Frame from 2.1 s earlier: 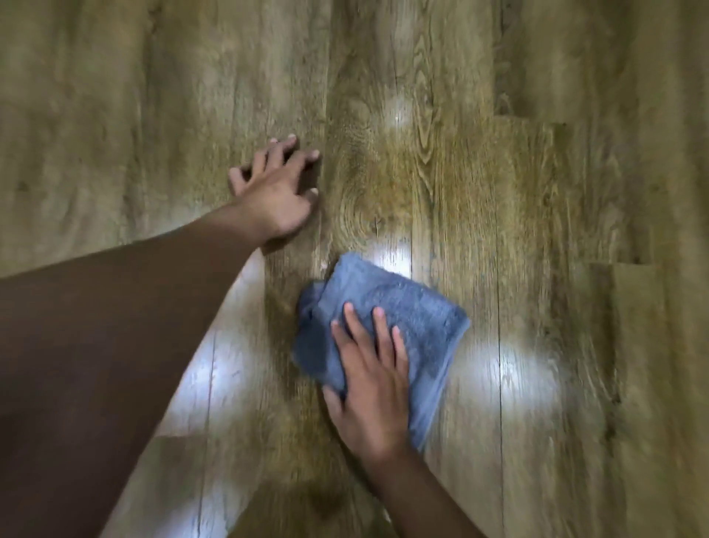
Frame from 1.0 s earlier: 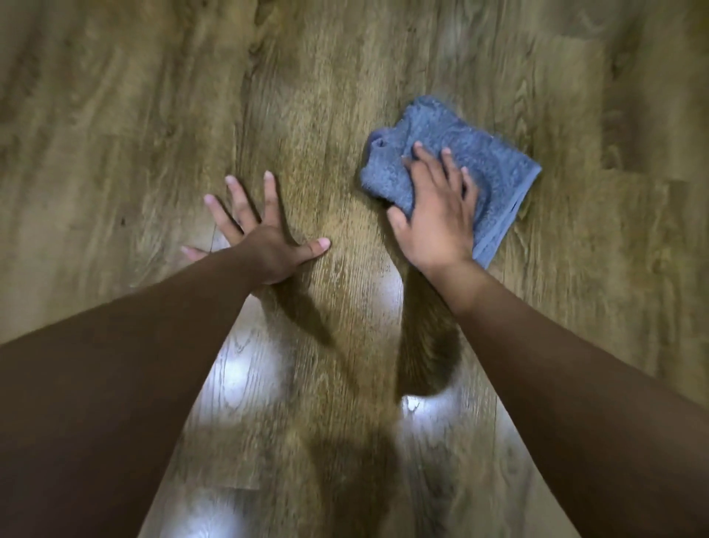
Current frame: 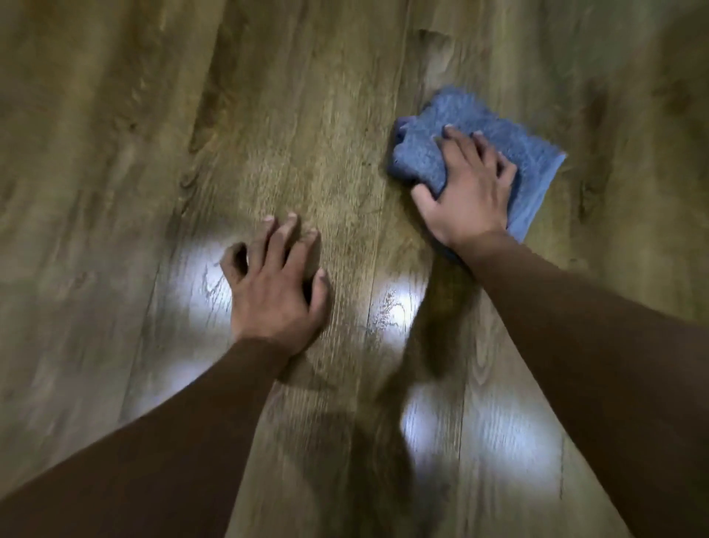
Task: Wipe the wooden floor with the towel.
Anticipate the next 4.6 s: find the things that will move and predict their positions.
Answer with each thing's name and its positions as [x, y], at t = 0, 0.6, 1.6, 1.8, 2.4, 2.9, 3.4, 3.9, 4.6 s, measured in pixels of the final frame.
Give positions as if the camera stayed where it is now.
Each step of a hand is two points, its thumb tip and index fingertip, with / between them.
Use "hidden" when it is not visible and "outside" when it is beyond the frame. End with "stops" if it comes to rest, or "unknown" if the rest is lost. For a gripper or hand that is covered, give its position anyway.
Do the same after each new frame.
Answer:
blue towel: [479, 166] [465, 233] outside outside [628, 351] [682, 263] [685, 259] [698, 186] [626, 194]
left hand: [318, 272]/[306, 234] [320, 272]/[307, 237] [576, 301]/[533, 197] [573, 303]/[532, 197] [557, 299]/[531, 197] [568, 287]/[529, 199] [552, 186]/[490, 95] [527, 195]/[487, 95] [523, 197]/[486, 91]
right hand: [418, 187]/[438, 144] [401, 267]/[423, 213] [665, 267]/[693, 231] [659, 267]/[694, 230] [564, 376]/[586, 314] [616, 247]/[652, 216] [613, 250]/[643, 221] [632, 170]/[669, 141] [557, 227]/[585, 168]

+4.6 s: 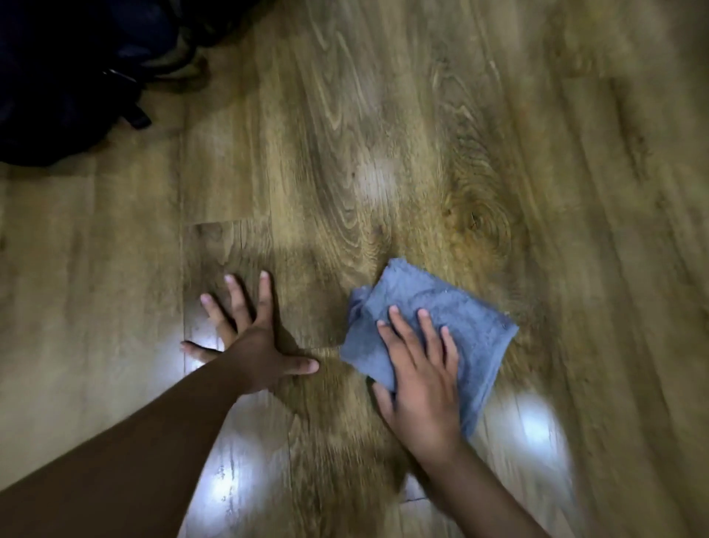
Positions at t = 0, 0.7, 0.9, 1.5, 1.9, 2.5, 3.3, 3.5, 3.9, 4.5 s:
blue towel: [430, 338] [324, 199] [330, 233] [323, 342] [102, 472] [176, 330] [47, 405] [18, 341] outside [408, 514]
left hand: [325, 376]/[268, 274] [325, 370]/[261, 273] [326, 370]/[253, 276] [19, 488]/outside outside [1, 457]/outside outside outside outside [334, 503]/[298, 411]
right hand: [375, 386]/[383, 323] [283, 242]/[283, 188] [288, 275]/[287, 222] [274, 372]/[283, 318] outside/[33, 495] [155, 377]/[142, 323] [37, 456]/[10, 405] outside outside outside/[396, 506]

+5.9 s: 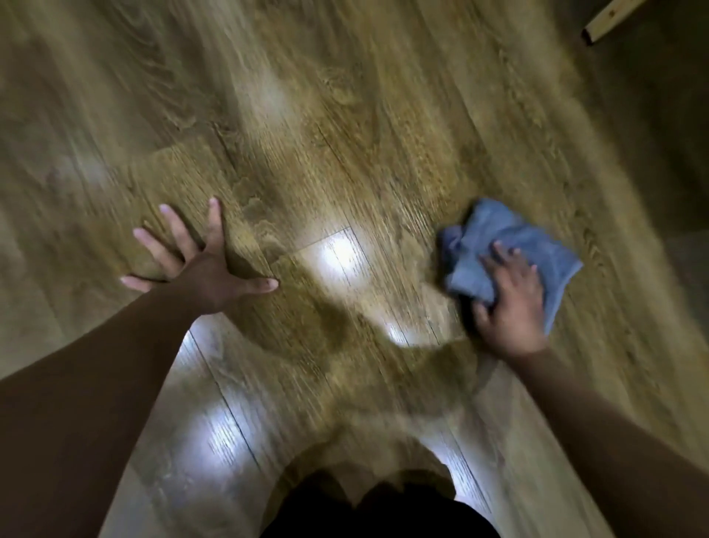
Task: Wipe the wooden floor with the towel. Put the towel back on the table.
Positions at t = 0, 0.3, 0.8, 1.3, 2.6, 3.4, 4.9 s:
blue towel: [510, 264] [463, 198] [365, 268] [417, 184] [512, 281] hidden hidden
left hand: [290, 288]/[222, 199] [289, 287]/[220, 197] [289, 289]/[218, 197] [291, 288]/[216, 202] [494, 264]/[463, 229] unknown
right hand: [475, 293]/[485, 256] [410, 206]/[436, 165] [344, 315]/[336, 267] [372, 208]/[388, 159] [484, 273]/[469, 239] unknown

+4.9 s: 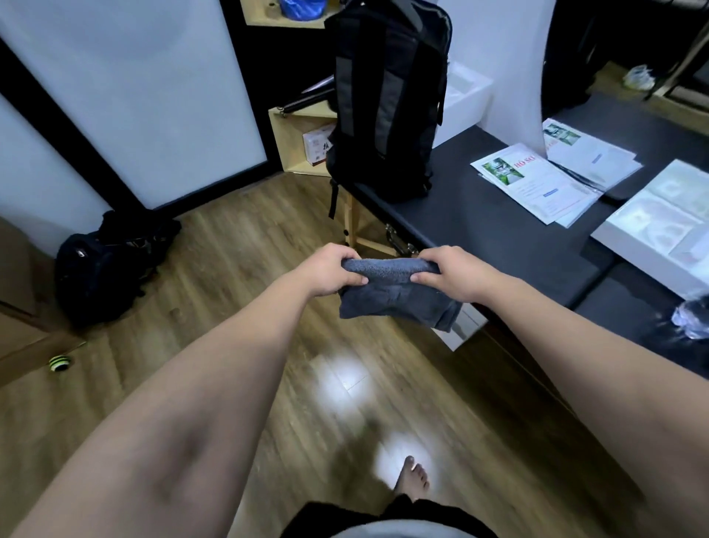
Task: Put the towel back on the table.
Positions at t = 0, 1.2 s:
blue towel: [397, 288] [464, 197]
left hand: [365, 282]/[359, 275] [445, 184]/[443, 176]
right hand: [411, 278]/[421, 280] [482, 179]/[486, 183]

